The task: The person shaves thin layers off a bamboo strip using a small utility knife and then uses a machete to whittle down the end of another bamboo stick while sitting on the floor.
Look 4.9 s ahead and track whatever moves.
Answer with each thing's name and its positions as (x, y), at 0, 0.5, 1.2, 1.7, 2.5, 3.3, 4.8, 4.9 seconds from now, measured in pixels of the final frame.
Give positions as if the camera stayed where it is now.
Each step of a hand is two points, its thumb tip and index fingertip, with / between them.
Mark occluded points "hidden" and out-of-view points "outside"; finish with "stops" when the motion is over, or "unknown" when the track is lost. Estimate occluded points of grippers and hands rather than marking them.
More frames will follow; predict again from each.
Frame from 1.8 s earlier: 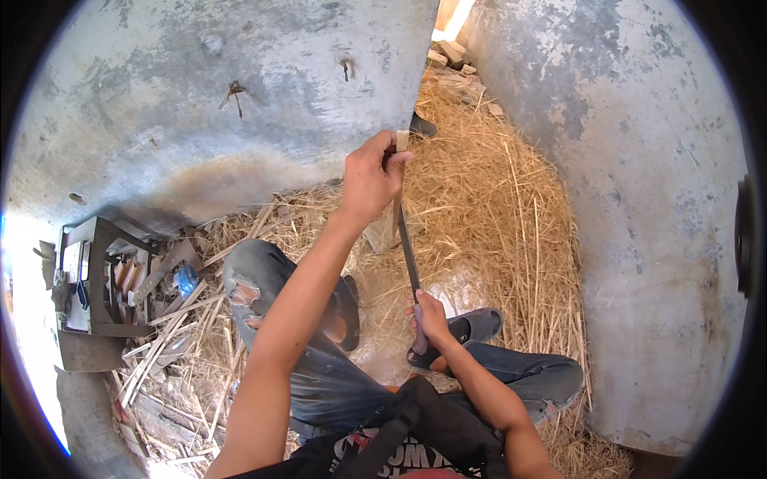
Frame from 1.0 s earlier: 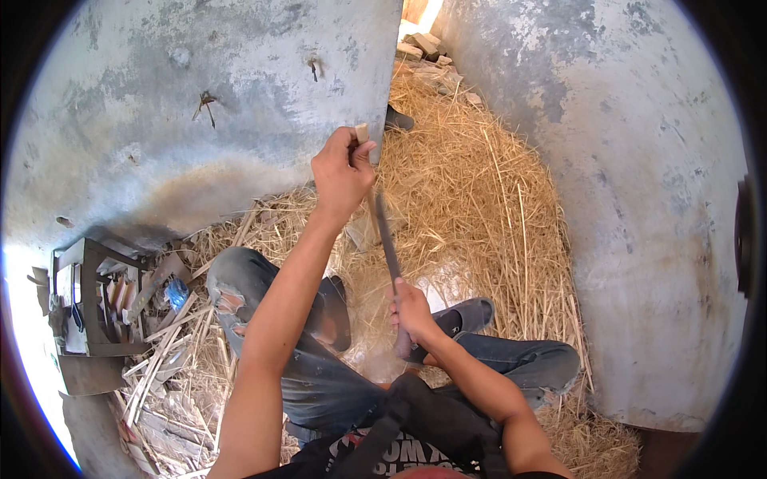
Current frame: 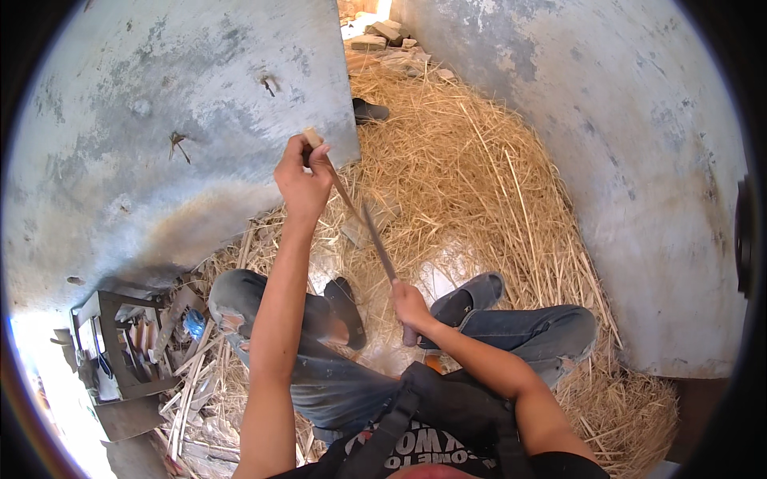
pale bamboo strip: (343, 194) (335, 192) (335, 193) (337, 192) (329, 185) (346, 101) (358, 224) (359, 226)
long dark machete: (389, 269) (396, 277) (392, 291) (392, 292) (390, 292) (389, 291) (383, 216) (396, 205)
left hand: (314, 143)/(312, 143) (306, 146)/(302, 150) (311, 143)/(299, 155) (315, 142)/(307, 148) (333, 184)/(329, 181) (313, 150)/(312, 141) (369, 223)/(363, 230) (359, 235)/(352, 243)
right hand: (397, 280)/(394, 290) (402, 287)/(397, 301) (396, 302)/(394, 316) (395, 303)/(394, 316) (392, 304)/(393, 315) (390, 300)/(390, 314) (414, 256)/(427, 253) (427, 239)/(434, 240)

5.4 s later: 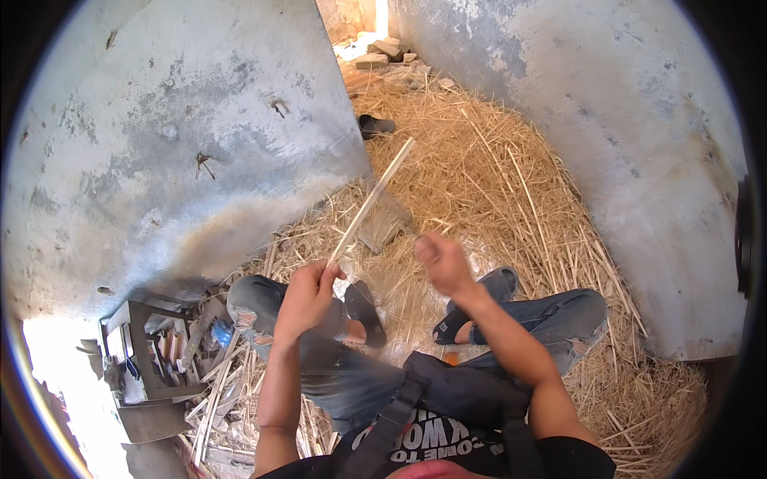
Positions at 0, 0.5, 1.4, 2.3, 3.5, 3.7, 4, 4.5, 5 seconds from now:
pale bamboo strip: (337, 254) (358, 270) (363, 271) (356, 279) (356, 275) (330, 308) (339, 290) (335, 316) (351, 294)
long dark machete: (419, 243) (336, 282) (335, 288) (344, 271) (342, 293) (456, 206) (445, 209) (458, 206) (480, 201)
left hand: (335, 267)/(338, 277) (349, 290)/(349, 296) (354, 299)/(360, 317) (339, 304)/(340, 322) (343, 308)/(340, 312) (318, 337)/(318, 339) (334, 309)/(332, 304) (329, 337)/(327, 328) (348, 313)/(360, 324)
right hand: (415, 246)/(419, 246) (381, 297)/(395, 292) (380, 308)/(399, 298) (387, 295)/(397, 287) (383, 307)/(394, 295) (464, 225)/(466, 239) (454, 234)/(450, 236) (461, 219)/(458, 233) (475, 228)/(480, 220)

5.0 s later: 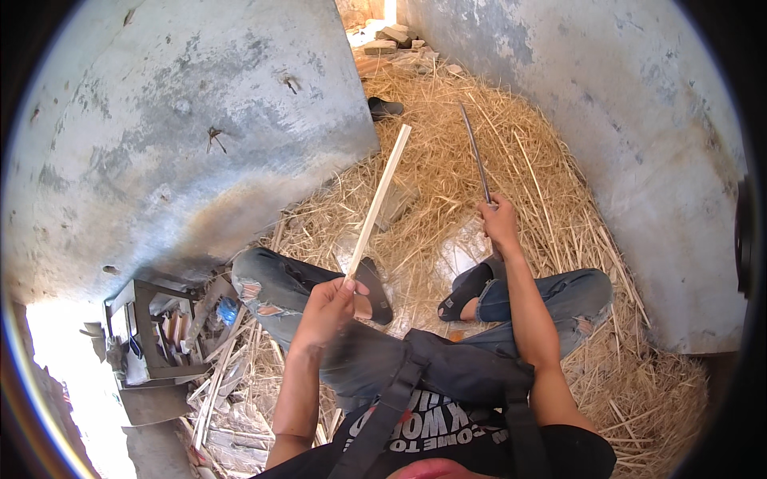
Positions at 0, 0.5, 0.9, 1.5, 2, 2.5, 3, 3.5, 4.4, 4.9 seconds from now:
pale bamboo strip: (356, 261) (354, 255) (388, 256) (405, 255) (382, 229) (372, 156) (346, 149) (328, 115) (322, 126) (320, 118)
long dark machete: (482, 174) (562, 185) (571, 224) (571, 224) (571, 224) (580, 227) (568, 229) (573, 213) (426, 113) (414, 170)
left hand: (352, 280)/(365, 293) (342, 267)/(366, 277) (376, 260)/(399, 271) (386, 286)/(392, 277) (355, 224)/(356, 218) (383, 152)/(380, 157) (333, 120)/(331, 121) (310, 100)/(334, 114) (303, 116)/(323, 127) (301, 103)/(324, 120)
right hand: (478, 204)/(483, 197) (548, 199)/(560, 196) (424, 221)/(417, 221) (441, 211)/(433, 208) (454, 202)/(448, 204) (535, 208)/(540, 209) (536, 222)/(544, 222) (560, 201)/(556, 206) (428, 159)/(423, 179) (429, 207)/(431, 220)

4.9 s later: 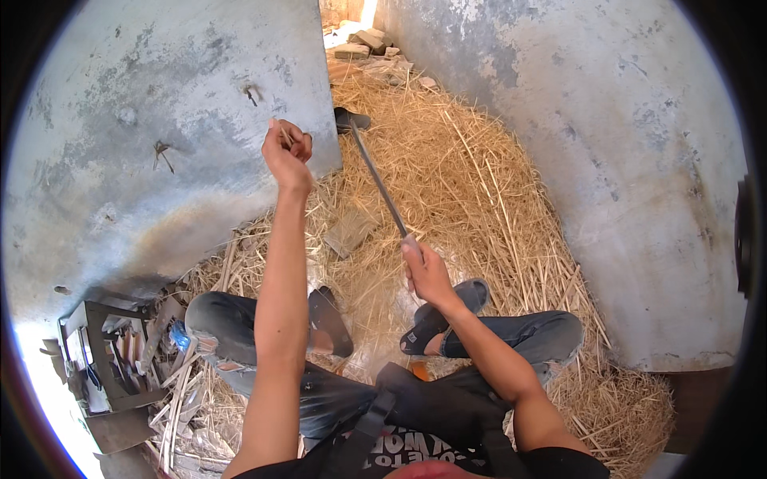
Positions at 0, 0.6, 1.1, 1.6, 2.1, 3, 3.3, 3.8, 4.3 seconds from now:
pale bamboo strip: (289, 140) (305, 179) (315, 177) (315, 178) (297, 184) (284, 192) (290, 195) (310, 190) (319, 186)
long dark machete: (389, 204) (361, 245) (373, 244) (378, 227) (402, 196) (387, 269) (375, 243) (384, 200) (411, 217)
left hand: (268, 119)/(293, 143) (274, 165)/(302, 170) (281, 162)/(309, 167) (277, 172)/(310, 173) (260, 179)/(292, 180) (245, 187)/(277, 188) (245, 181)/(279, 185) (277, 172)/(310, 188) (293, 166)/(322, 185)
right hand: (404, 248)/(404, 259) (381, 271)/(376, 299) (388, 273)/(390, 295) (398, 255)/(397, 284) (411, 229)/(405, 257) (390, 291)/(391, 307) (382, 287)/(381, 298) (392, 274)/(377, 291) (403, 275)/(394, 292)

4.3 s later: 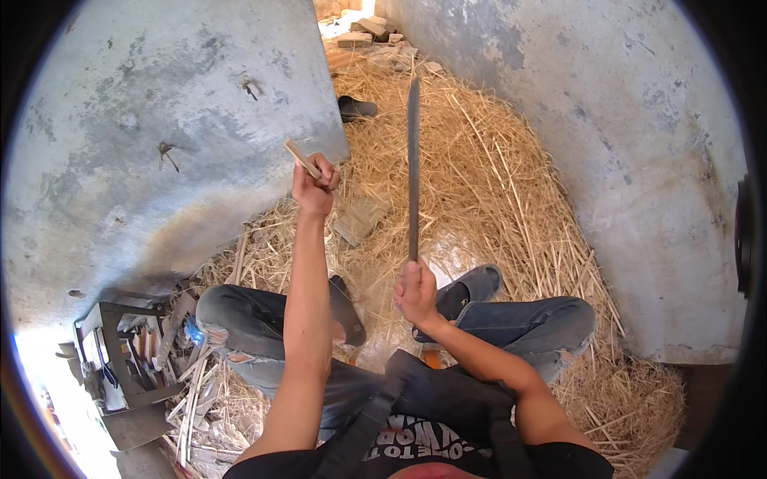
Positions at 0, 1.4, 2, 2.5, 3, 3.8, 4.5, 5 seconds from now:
pale bamboo strip: (319, 177) (317, 181) (320, 170) (341, 164) (333, 173) (338, 174) (314, 185) (290, 207)
long dark machete: (413, 204) (381, 210) (373, 246) (405, 198) (398, 221) (384, 253) (398, 268) (569, 236)
left hand: (291, 159)/(322, 176) (291, 151)/(302, 168) (308, 150)/(315, 166) (333, 148)/(330, 145) (325, 157)/(322, 153) (326, 157)/(323, 156) (298, 171)/(295, 172) (265, 197)/(259, 199)
right hand: (408, 263)/(400, 280) (390, 269)/(394, 287) (387, 282)/(393, 297) (405, 258)/(401, 271) (408, 255)/(403, 274) (396, 271)/(396, 292) (402, 284)/(404, 304) (563, 237)/(564, 241)

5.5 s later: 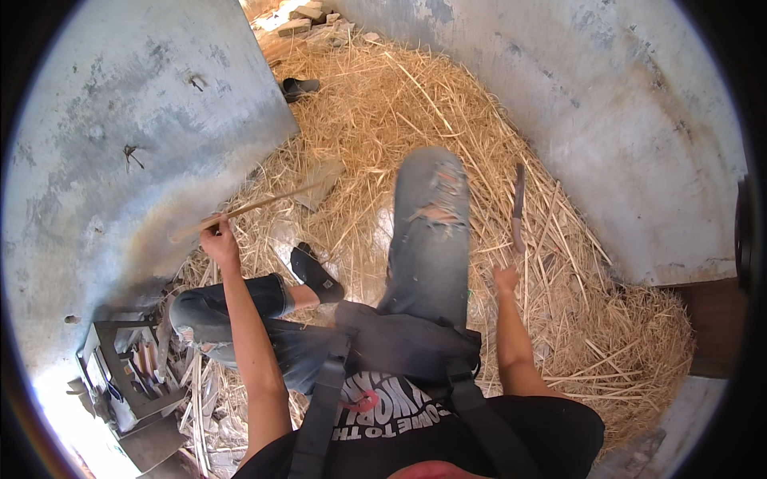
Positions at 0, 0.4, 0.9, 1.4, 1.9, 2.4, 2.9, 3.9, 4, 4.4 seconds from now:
pale bamboo strip: (249, 207) (252, 225) (235, 278) (236, 287) (288, 196) (282, 108) (316, 137) (325, 167) (301, 164) (299, 157)
green utility knife: hidden (449, 305) (496, 264) (557, 202) (329, 126) (324, 50) (351, 93) (439, 60) (451, 42) (329, 148)
left hand: (226, 214)/(222, 214) (233, 239)/(228, 238) (220, 297)/(211, 297) (221, 349)/(208, 349) (287, 284)/(278, 295) (237, 149)/(238, 117) (308, 152)/(322, 141) (301, 204)/(312, 182) (289, 200)/(297, 179) (293, 184)/(298, 165)
right hand: (494, 266)/(510, 263) (456, 295)/(474, 284) (469, 294)/(489, 292) (547, 206)/(567, 196) (287, 142)/(301, 158) (288, 59)/(296, 78) (338, 105)/(350, 119) (428, 51)/(436, 65) (441, 42)/(452, 63) (314, 152)/(345, 158)

